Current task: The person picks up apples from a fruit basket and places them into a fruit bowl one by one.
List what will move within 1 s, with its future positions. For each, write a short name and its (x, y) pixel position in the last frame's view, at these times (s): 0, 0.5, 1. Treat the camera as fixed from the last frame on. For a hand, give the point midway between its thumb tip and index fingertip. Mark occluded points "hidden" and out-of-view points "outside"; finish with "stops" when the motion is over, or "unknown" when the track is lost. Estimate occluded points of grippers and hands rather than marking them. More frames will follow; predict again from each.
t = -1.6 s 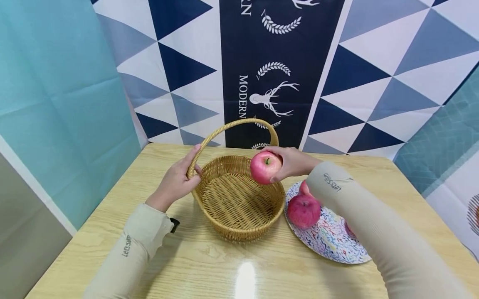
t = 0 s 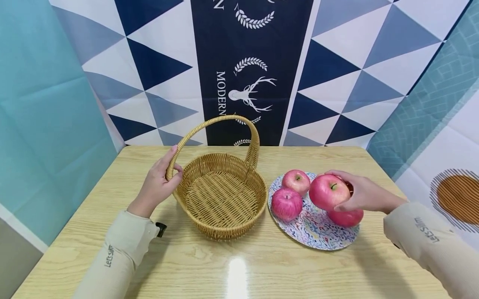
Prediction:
red apple: (329, 192) (318, 219) (317, 231)
right hand: (336, 192) (324, 220) (322, 232)

